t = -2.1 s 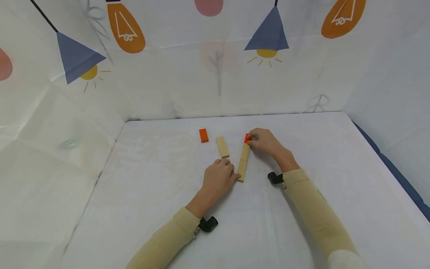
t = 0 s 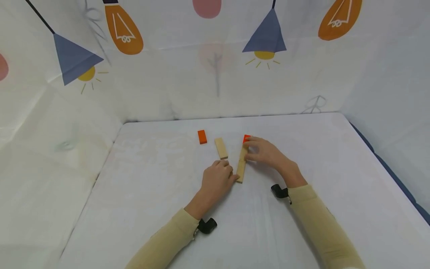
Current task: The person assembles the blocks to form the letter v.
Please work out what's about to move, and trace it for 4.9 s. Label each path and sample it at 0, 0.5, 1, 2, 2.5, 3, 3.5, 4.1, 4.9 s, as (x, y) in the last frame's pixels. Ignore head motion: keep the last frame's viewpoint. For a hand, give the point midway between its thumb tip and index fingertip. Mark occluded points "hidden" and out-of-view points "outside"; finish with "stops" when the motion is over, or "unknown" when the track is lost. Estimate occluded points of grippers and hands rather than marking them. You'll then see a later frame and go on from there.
left hand: (235, 178) (236, 177) (235, 177) (235, 176) (235, 176) (234, 174) (232, 169) (219, 160) (218, 149)
right hand: (246, 152) (242, 161) (240, 165) (239, 167) (239, 167) (239, 167) (241, 170) (239, 172) (238, 172)

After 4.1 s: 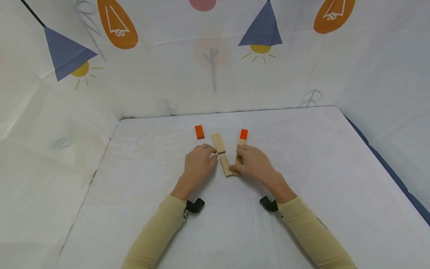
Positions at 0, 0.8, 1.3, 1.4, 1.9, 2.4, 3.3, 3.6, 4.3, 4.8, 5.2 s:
left hand: (217, 155) (215, 145) (218, 144) (219, 144) (221, 148) stops

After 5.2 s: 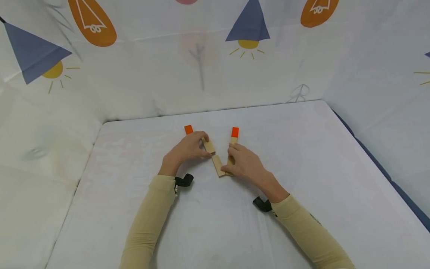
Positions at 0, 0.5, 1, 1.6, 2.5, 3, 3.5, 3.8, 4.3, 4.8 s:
left hand: (209, 150) (210, 151) (212, 151) (212, 150) (213, 152) (213, 153) (213, 153) (213, 153) (208, 147) (196, 140)

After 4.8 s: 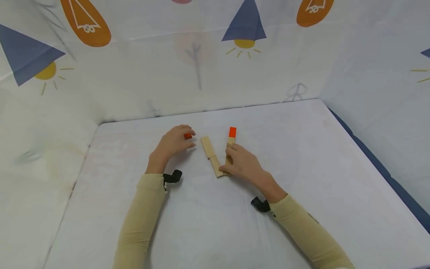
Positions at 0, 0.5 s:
left hand: (194, 141) (184, 138)

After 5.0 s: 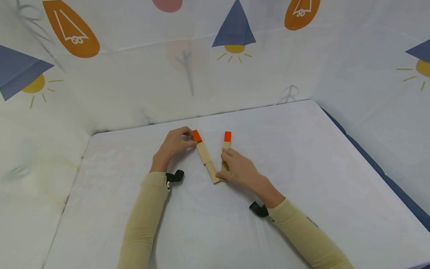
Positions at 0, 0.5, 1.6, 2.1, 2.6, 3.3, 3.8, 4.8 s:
right hand: (220, 170) (220, 169) (219, 170) (220, 171) (219, 170) (220, 172) (220, 171) (221, 156)

